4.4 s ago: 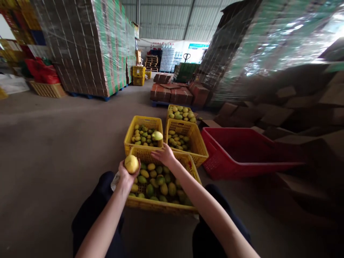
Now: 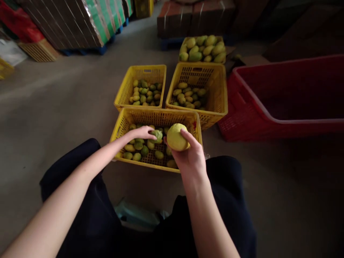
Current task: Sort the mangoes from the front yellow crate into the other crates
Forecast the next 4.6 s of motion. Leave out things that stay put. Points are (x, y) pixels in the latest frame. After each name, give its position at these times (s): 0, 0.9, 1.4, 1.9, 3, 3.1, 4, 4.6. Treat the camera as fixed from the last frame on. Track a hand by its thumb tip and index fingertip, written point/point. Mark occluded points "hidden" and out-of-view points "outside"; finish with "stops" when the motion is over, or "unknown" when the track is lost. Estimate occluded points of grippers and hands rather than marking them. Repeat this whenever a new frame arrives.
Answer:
large wrinkled yellow mango: (177, 137) (153, 142) (155, 142) (157, 143) (144, 145) (142, 149) (155, 145) (161, 144)
green and pale yellow mango: (156, 135) (128, 137) (133, 138) (135, 136) (126, 142) (123, 145) (135, 141) (134, 138)
left hand: (154, 135)/(156, 129) (128, 124)/(134, 127) (132, 128)/(136, 130) (133, 126)/(138, 130) (123, 126)/(132, 133) (120, 128)/(130, 135) (135, 129)/(137, 132) (129, 130)/(134, 130)
right hand: (180, 129)/(181, 129) (152, 134)/(155, 124) (156, 132)/(155, 131) (158, 132)/(157, 135) (136, 146)/(144, 133) (134, 150)/(140, 137) unknown

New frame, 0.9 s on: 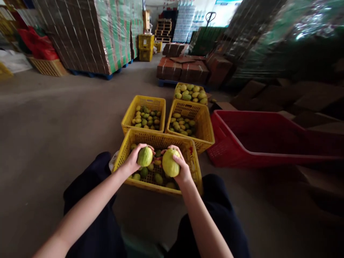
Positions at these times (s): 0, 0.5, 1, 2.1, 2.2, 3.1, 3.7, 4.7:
large wrinkled yellow mango: (171, 163) (166, 163) (167, 164) (164, 164) (163, 168) (167, 166) (169, 164) (167, 160)
green and pale yellow mango: (145, 156) (144, 157) (146, 156) (147, 161) (146, 163) (148, 160) (146, 157) (136, 153)
left hand: (146, 144)/(151, 148) (144, 147)/(148, 150) (145, 146)/(149, 150) (145, 146)/(153, 153) (144, 148)/(153, 155) (148, 149)/(151, 152) (142, 149)/(147, 150) (132, 147)/(139, 148)
right hand: (172, 155)/(171, 148) (168, 153)/(166, 153) (168, 154)/(167, 156) (156, 164)/(164, 154) (154, 168)/(162, 158) unknown

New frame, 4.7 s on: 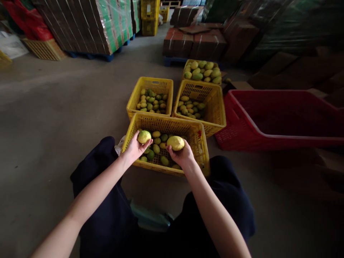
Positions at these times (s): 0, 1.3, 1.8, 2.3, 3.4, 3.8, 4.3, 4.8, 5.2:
large wrinkled yellow mango: (175, 143) (179, 141) (180, 137) (173, 141) (175, 141) (173, 143) (173, 143) (171, 143) (175, 136)
green and pale yellow mango: (144, 137) (159, 134) (160, 135) (155, 141) (147, 134) (149, 134) (154, 137) (154, 136) (152, 133)
left hand: (139, 131)/(147, 132) (152, 129)/(162, 130) (169, 141)/(164, 127) (162, 150)/(160, 133) (142, 125)/(151, 128) (144, 125)/(151, 126) (150, 129)/(159, 130) (148, 130)/(160, 135) (160, 133)/(155, 122)
right hand: (179, 138)/(174, 139) (186, 136)/(178, 135) (170, 143)/(181, 127) (165, 148)/(175, 131) (181, 131)/(172, 134) (177, 135)/(171, 135) (175, 135)/(168, 135) (175, 135)/(166, 138) (167, 142)/(180, 130)

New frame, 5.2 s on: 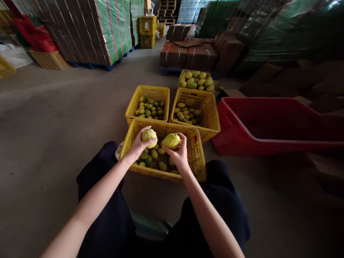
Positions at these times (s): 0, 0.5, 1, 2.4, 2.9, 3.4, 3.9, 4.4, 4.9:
large wrinkled yellow mango: (171, 141) (168, 143) (173, 150) (160, 179) (185, 122) hidden hidden hidden hidden
dark green mango with a pale side: hidden hidden hidden (149, 160) (149, 160) (149, 160) (149, 160) (156, 148) (182, 142)
left hand: (156, 138)/(152, 127) (160, 146)/(157, 134) (145, 132)/(154, 128) (142, 161)/(141, 156) (137, 158)/(138, 154) unknown
right hand: (163, 146)/(175, 136) (163, 149)/(170, 136) (179, 141)/(168, 140) (161, 168)/(157, 173) (193, 129)/(188, 131) (180, 152)/(179, 152) (180, 166)/(179, 159) (174, 152)/(174, 142) (181, 133)/(181, 135)

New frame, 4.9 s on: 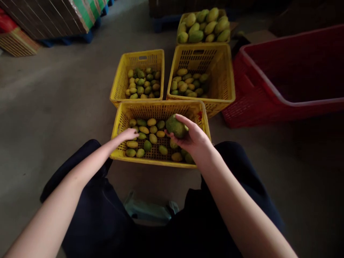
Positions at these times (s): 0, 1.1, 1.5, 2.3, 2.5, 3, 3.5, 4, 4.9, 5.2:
dark green mango with a pale side: (176, 127) (168, 127) (154, 145) (165, 145) (162, 148) (165, 140) (165, 139) (161, 136) (162, 146) (158, 151)
oblong yellow mango: hidden (145, 131) (135, 131) (128, 138) (130, 139) (130, 133) (133, 133) (135, 134) (132, 142) (135, 145)
left hand: (141, 133)/(139, 134) (148, 141)/(144, 126) (133, 123)/(140, 123) (118, 121)/(133, 125) (122, 121)/(136, 127) (124, 119)/(135, 122) (128, 122)/(137, 120) (128, 126)/(135, 125) (128, 122)/(138, 122) (128, 121)/(139, 128)
right hand: (173, 115)/(174, 117) (165, 118)/(166, 118) (147, 143)/(150, 136) (173, 129)/(157, 134) (168, 130)/(155, 135) (169, 128)/(165, 127) (168, 129)/(162, 130) (166, 129)/(157, 130) (170, 125)/(157, 129) (162, 135)/(154, 137)

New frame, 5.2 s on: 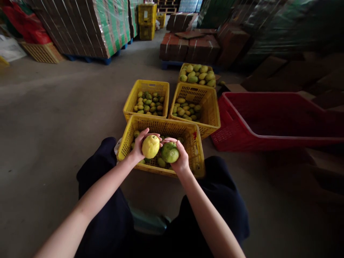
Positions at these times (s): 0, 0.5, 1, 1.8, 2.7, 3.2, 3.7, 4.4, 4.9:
dark green mango with a pale side: (170, 152) (173, 144) (160, 142) (150, 143) (151, 144) (155, 143) (155, 143) (155, 143) (154, 138)
oblong yellow mango: (150, 146) (152, 144) (151, 151) (164, 149) (163, 150) (168, 149) (169, 149) (169, 149) (172, 144)
left hand: (147, 127)/(157, 133) (149, 132)/(159, 134) (149, 135)/(161, 136) (145, 128)/(157, 139) (151, 132)/(158, 140) (153, 132)/(156, 137) (152, 133)/(157, 141) (152, 133)/(158, 141) (161, 141)/(151, 132)
right hand: (175, 140)/(168, 141) (172, 138)/(175, 135) (144, 160)/(150, 141) (154, 154)/(165, 141) (158, 152)/(161, 143) (170, 142)/(166, 144) (171, 141)/(164, 144) (171, 143)/(166, 147) (172, 138)/(173, 140)

